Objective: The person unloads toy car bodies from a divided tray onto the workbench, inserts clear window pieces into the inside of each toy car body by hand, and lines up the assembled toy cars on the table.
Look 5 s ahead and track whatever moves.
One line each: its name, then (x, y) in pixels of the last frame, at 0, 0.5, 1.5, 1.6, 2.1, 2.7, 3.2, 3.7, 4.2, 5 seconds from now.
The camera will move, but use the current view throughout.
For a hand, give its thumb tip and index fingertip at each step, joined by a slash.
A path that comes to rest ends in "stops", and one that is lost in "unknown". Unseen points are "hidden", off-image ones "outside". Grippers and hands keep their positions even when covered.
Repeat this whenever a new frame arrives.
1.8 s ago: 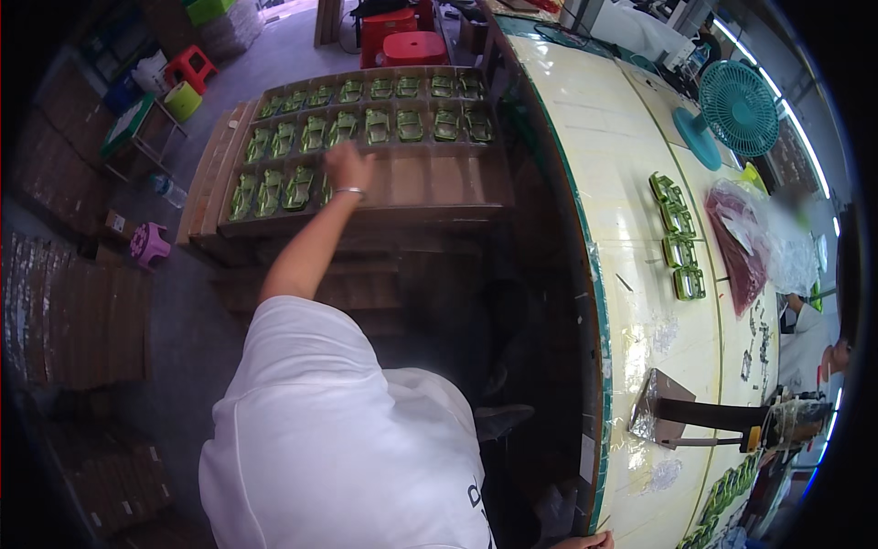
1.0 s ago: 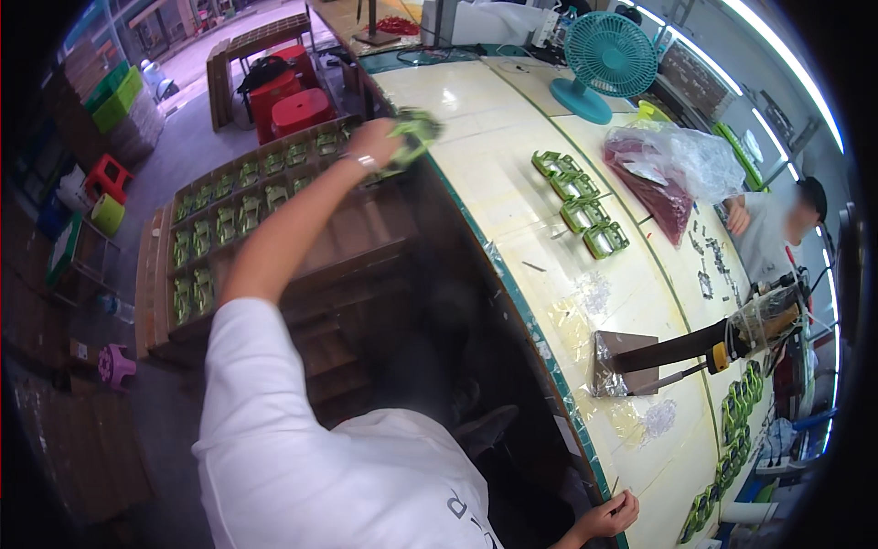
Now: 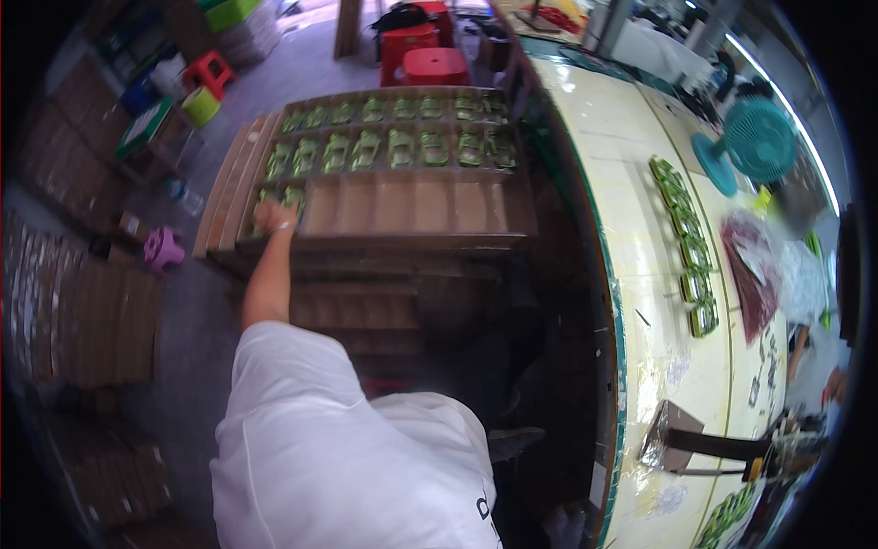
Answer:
brown divided tray: (384, 162) (384, 162) (384, 162) (384, 162) (385, 178) (396, 187) stops
pair of green toy car bodies: (279, 207) (286, 159) (642, 133) stops
pair of green toy car bodies: (484, 148) (484, 148) (484, 148) (484, 148) (484, 148) (464, 186) (643, 295) (651, 312) stops
pair of green toy car bodies: (417, 148) (417, 148) (417, 148) (417, 148) (417, 148) (417, 148) (417, 148) (417, 148) (396, 169) (645, 232)
left hand: (295, 205)/(269, 203) (275, 171)/(274, 174) (585, 141)/(575, 135) (519, 195)/(507, 184) (435, 284)/(431, 276) (464, 186)/(459, 181) (625, 291)/(616, 276) (539, 194)/(534, 185) (391, 171)/(384, 170) (636, 206)/(629, 187)

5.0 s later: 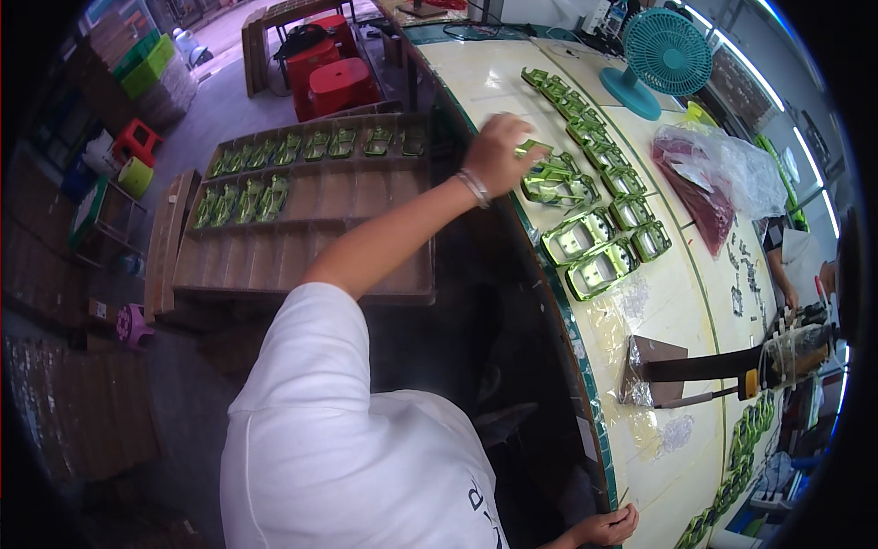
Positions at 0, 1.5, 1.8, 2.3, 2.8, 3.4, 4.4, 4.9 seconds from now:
brown divided tray: (313, 206) (313, 206) (313, 206) (313, 206) (313, 206) (312, 207) (324, 246) (324, 246)
pair of green toy car bodies: (395, 141) (389, 139) (391, 142) (399, 98) (524, 119) (516, 114) stops
pair of green toy car bodies: (329, 144) (329, 144) (329, 144) (329, 144) (329, 144) (329, 144) (362, 182) (396, 125)
left hand: (542, 154)/(530, 138) (380, 139)/(376, 141) (395, 146)/(388, 145) (393, 104)/(388, 105) (530, 107)/(516, 97) (429, 173)/(408, 156) (381, 197)/(365, 183) (378, 126)/(372, 126)

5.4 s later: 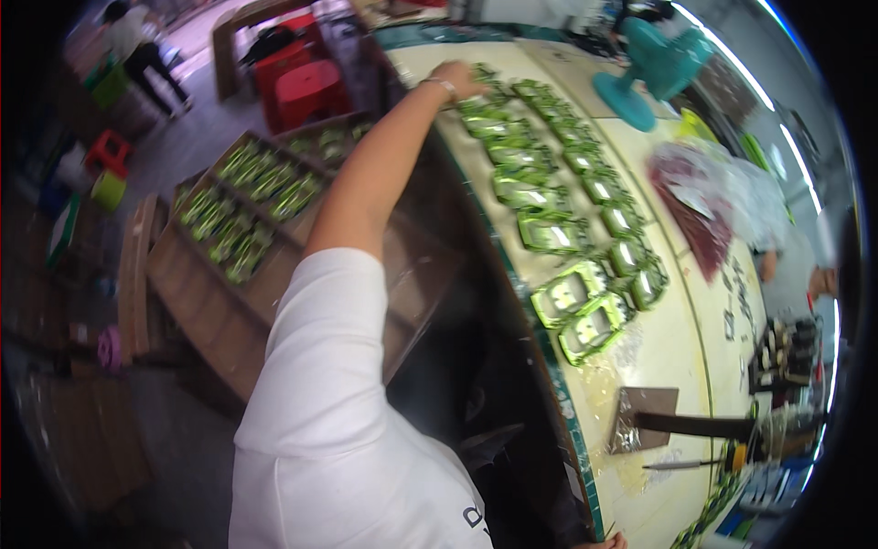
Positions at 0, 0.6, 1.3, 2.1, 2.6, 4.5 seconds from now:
pair of green toy car bodies: (480, 96) (454, 94) stops
pair of green toy car bodies: (285, 191) (274, 194) (398, 49) (429, 68) stops
left hand: (462, 86)/(441, 73) (278, 204)/(266, 202) (371, 60)/(365, 59) (228, 221)/(220, 225) (222, 251)/(217, 250) (263, 349)/(223, 348)

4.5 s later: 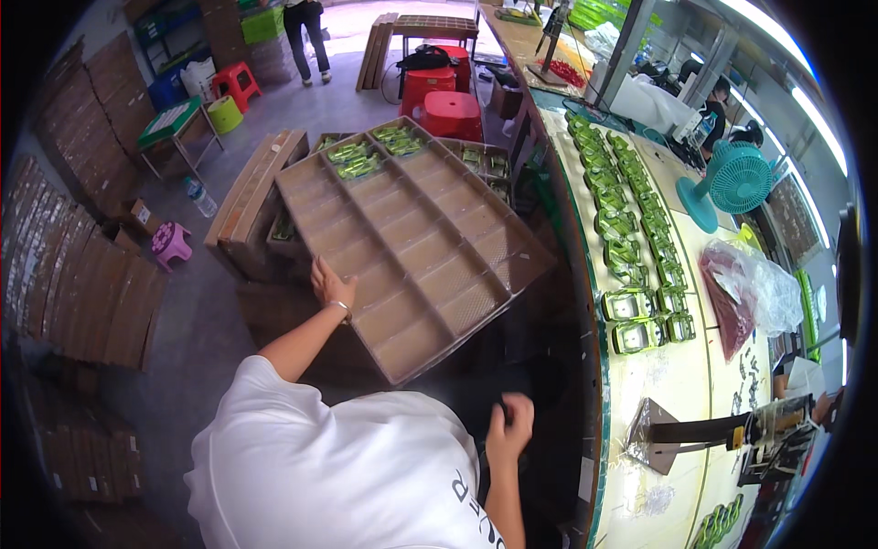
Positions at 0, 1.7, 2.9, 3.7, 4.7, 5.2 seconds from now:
brown divided tray: (409, 236) (445, 236) stops
pair of green toy car bodies: (354, 161) (340, 222) (714, 369) stops
green toy car body: (403, 145) (403, 145) (403, 145) (373, 181) (618, 171) (711, 312)
green toy car body: (390, 135) (390, 135) (390, 135) (339, 183) (587, 154) (695, 300)
left hand: (353, 287)/(318, 268) (348, 234)/(340, 233) (703, 371)/(703, 366) (378, 170)/(353, 164) (602, 167)/(597, 160) (709, 301)/(703, 295)
right hand: (498, 408)/(505, 399) (522, 351)/(537, 343) (516, 384)/(523, 374) (530, 378)/(530, 371) (521, 376)/(520, 368) (520, 396)/(523, 388)

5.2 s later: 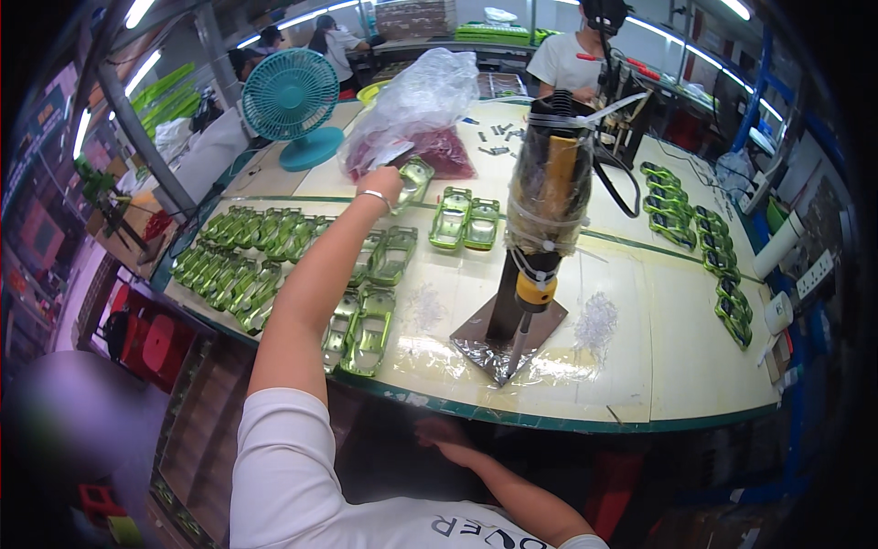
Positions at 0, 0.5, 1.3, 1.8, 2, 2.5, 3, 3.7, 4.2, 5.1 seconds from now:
green toy car body: (413, 180) (391, 203) stops
green toy car body: (395, 192) (432, 463) (533, 510) (504, 493) (505, 492) (523, 493) (514, 493) (534, 497) (509, 492) (545, 483)
small clear plastic piece: hidden hidden hidden hidden hidden hidden hidden hidden (404, 269) (538, 483)
left hand: (397, 181)/(390, 184) (417, 446)/(419, 448) unknown
right hand: (420, 434)/(415, 424) (456, 483)/(432, 446) (528, 492)/(511, 485) (495, 478)/(479, 473) (497, 480)/(480, 474) (532, 488)/(509, 478) (517, 487)/(491, 479) (529, 487)/(507, 478) (502, 477)/(485, 474) (525, 505)/(554, 457)

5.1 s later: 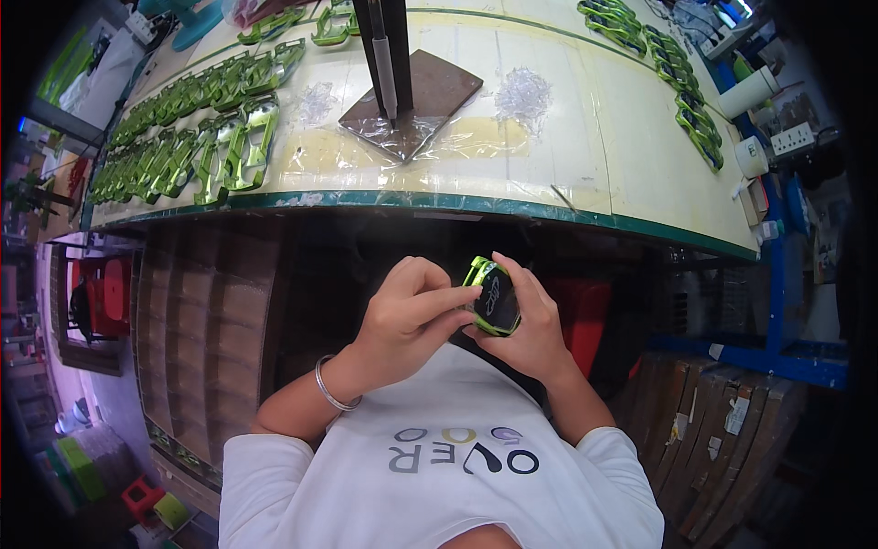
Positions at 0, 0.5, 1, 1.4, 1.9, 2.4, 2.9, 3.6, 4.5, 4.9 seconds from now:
green toy car body: (492, 295) (497, 296) (468, 283) (453, 331) (447, 331) (451, 337) (460, 331) (478, 317) (474, 322) (467, 295)
small clear plastic piece: hidden hidden hidden hidden (554, 92) (549, 94) (593, 116) (541, 269) (495, 281) hidden
left hand: (463, 317)/(476, 291) (472, 325)/(491, 294) (449, 293)/(451, 267) (423, 297)/(445, 304) (424, 299)/(443, 309) (430, 308)/(448, 317) unknown
right hand: (474, 328)/(497, 256) (475, 330)/(502, 260) (459, 311)/(484, 253) (556, 133)/(557, 127) (561, 97)/(558, 93) (556, 96)/(560, 100) (598, 122)/(600, 125) (545, 260)/(550, 256) (502, 300)/(497, 253) (446, 337)/(456, 305)

